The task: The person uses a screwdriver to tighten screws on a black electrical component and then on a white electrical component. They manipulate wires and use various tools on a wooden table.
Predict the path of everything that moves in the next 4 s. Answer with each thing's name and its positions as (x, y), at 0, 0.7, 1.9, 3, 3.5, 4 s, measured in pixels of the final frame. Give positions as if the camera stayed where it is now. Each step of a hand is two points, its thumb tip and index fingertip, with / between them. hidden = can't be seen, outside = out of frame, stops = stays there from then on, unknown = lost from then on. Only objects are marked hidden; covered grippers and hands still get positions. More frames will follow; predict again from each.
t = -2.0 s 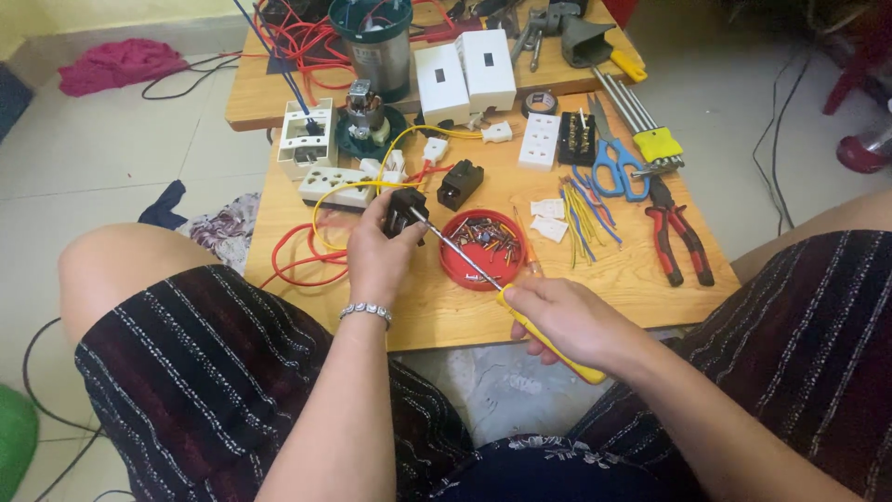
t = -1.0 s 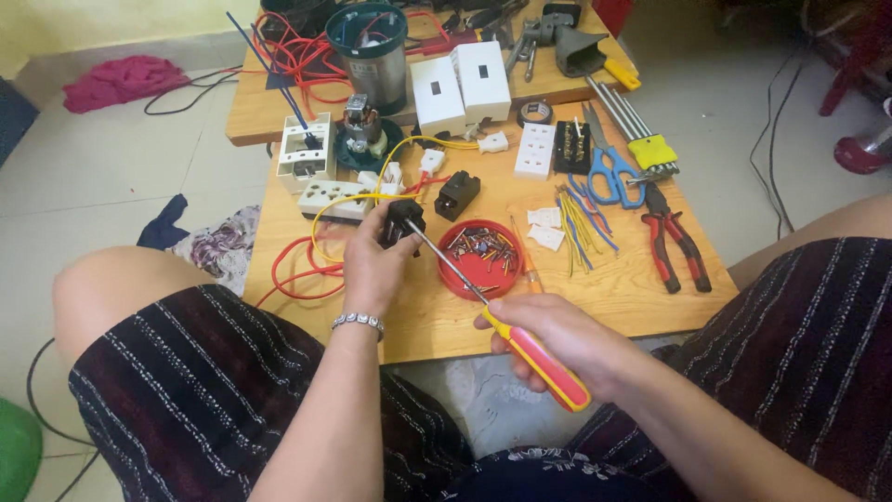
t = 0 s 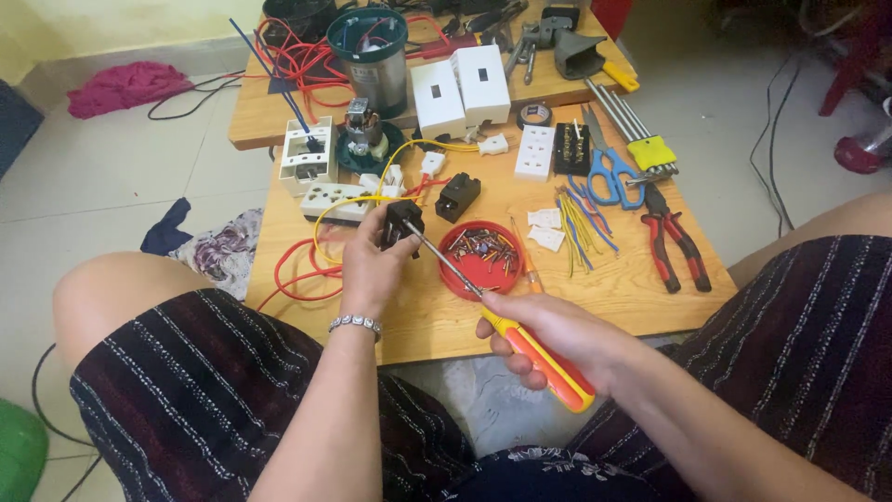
black electrical component: (401, 220) (403, 221) (401, 217) (443, 217) (567, 146) (588, 146)
large yellow and red screwdriver: (499, 321) (501, 316) (502, 311) (485, 224) (602, 173) (624, 164)
yellow wire with white plug: (407, 142) (406, 143) (399, 143) (382, 151) (375, 137) (378, 137)
left hand: (424, 243)/(397, 206) (421, 244)/(395, 208) (422, 236)/(395, 202) (440, 205)/(428, 208) (402, 195)/(403, 195) (402, 199)/(404, 190)
right hand: (485, 291)/(483, 331) (491, 285)/(488, 323) (487, 283)/(491, 321) (454, 243)/(463, 232) (572, 167)/(584, 174) (596, 164)/(608, 166)

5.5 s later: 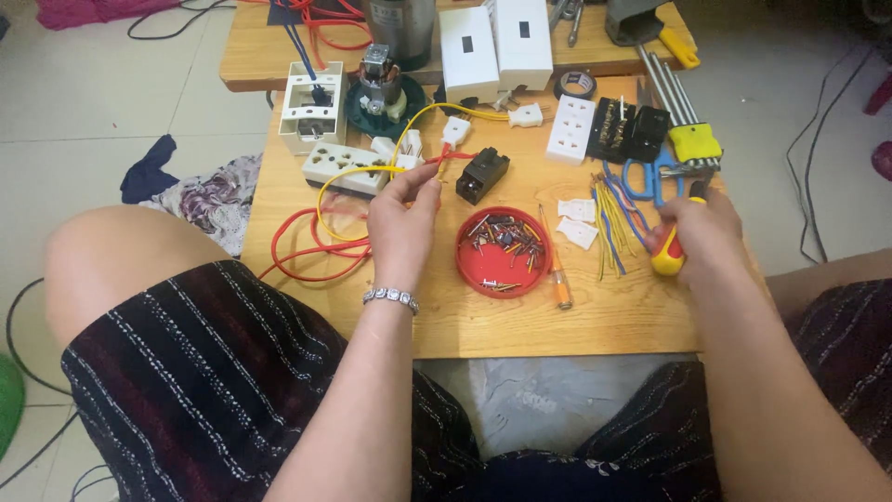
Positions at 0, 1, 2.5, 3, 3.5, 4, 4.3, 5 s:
large yellow and red screwdriver: (693, 206) (688, 208) (615, 208) (612, 206) (607, 206) (608, 205) (612, 206) (612, 212)
left hand: (432, 188)/(436, 173) (433, 194)/(436, 180) (397, 221)/(398, 213) (400, 225)/(385, 196) (404, 217)/(399, 191) (383, 184)/(369, 169) (377, 194)/(356, 165) (401, 203)/(370, 162)
right hand: (669, 207)/(683, 195) (667, 206)/(676, 195) (600, 216)/(609, 191) (595, 214)/(591, 195) (586, 214)/(578, 199) (586, 215)/(577, 200) (588, 215)/(578, 201) (587, 224)/(578, 208)

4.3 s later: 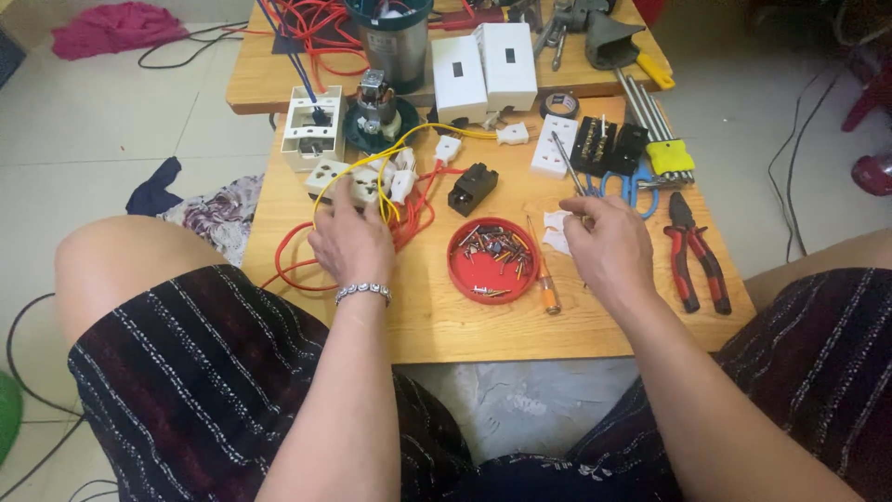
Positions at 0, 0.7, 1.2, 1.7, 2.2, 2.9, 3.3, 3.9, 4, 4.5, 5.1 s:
white power strip with black base: (344, 183) (341, 187) (335, 185) (330, 175) (361, 151) (433, 200) (457, 232) (498, 215) (497, 216) (441, 226) (422, 212)
small orange tester screwdriver: (544, 272) (544, 272) (544, 272) (544, 272) (544, 272) hidden hidden hidden hidden hidden (555, 299)
left hand: (370, 205)/(351, 178) (393, 213)/(364, 175) (381, 206)/(378, 173) (377, 198)/(325, 166) (366, 183)/(329, 144) (340, 167)/(338, 135) (389, 181)/(400, 145) (417, 182)/(400, 170) (416, 173)/(412, 172) (463, 220)/(431, 201) (440, 211)/(398, 189)
right hand: (568, 222)/(559, 209) (568, 230)/(559, 215) (594, 245)/(596, 216) (596, 238)/(610, 205) (590, 216)/(590, 191) (502, 204)/(465, 231) (482, 210)/(455, 230) (495, 212)/(503, 212) (488, 217)/(511, 212) (461, 277)/(464, 220) (541, 284)/(551, 256)

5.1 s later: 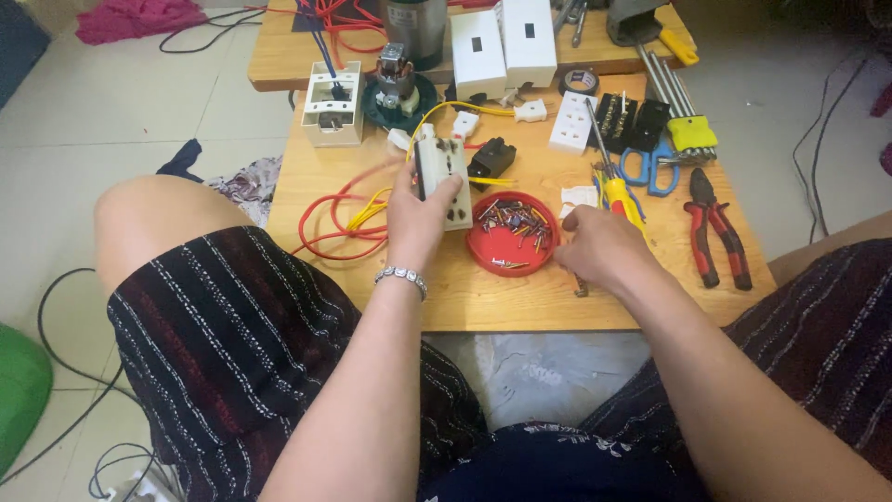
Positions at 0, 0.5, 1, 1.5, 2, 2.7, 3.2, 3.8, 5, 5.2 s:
white power strip with black base: (443, 181) (423, 177) (426, 164) (447, 185) (459, 193) (475, 201) (472, 195) (479, 197) stops
small orange tester screwdriver: (574, 268) (546, 244) (512, 216) (537, 195) (546, 211) (537, 206) (531, 211) (539, 232) (529, 214) (534, 217)
left hand: (461, 179)/(419, 161) (439, 171)/(404, 155) (444, 169)/(397, 138) (462, 179)/(425, 154) (469, 188)/(443, 161) (497, 211)/(462, 174) (487, 217)/(463, 193) (488, 219)/(469, 187) stops
right hand: (560, 256)/(570, 230) (562, 210)/(553, 210) (533, 242)/(530, 222) (534, 205)/(531, 193) (564, 225)/(561, 216) (552, 224)/(544, 213) (549, 220)/(535, 214) (542, 218)/(529, 232) (542, 230)/(533, 233) (545, 238)/(544, 222)

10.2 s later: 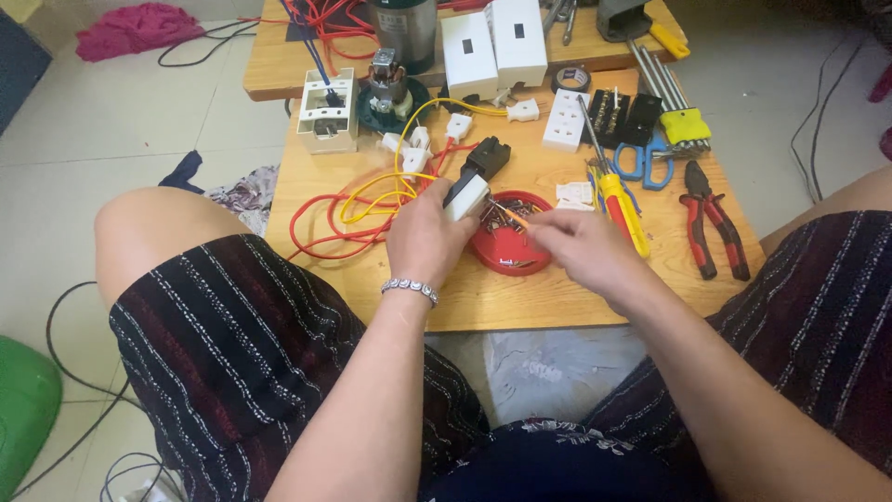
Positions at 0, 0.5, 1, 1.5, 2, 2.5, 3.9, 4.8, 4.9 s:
large yellow and red screwdriver: (610, 183) (610, 183) (610, 183) (610, 183) (610, 183) (610, 183) (609, 186) (606, 169) (598, 162)
white power strip with black base: (467, 195) (468, 196) (480, 192) (494, 198) (441, 179) (457, 191) (464, 190) (451, 180) (446, 178)
small orange tester screwdriver: (517, 218) (525, 223) (544, 201) (546, 193) (536, 218) (518, 207) (568, 236) stops
left hand: (473, 222)/(456, 194) (474, 222)/(457, 193) (484, 223)/(470, 189) (490, 223)/(483, 194) (467, 185)/(431, 174) (451, 167)/(436, 173) (467, 225)/(447, 166) (454, 219)/(431, 182) (448, 217)/(427, 181)
right hand: (537, 235)/(528, 226) (535, 248)/(538, 219) (531, 218)/(530, 231) (523, 217)/(526, 219) (535, 249)/(534, 245) (533, 234)/(532, 212) (587, 217)/(580, 204) (601, 188)/(606, 181) (603, 177)/(596, 169)

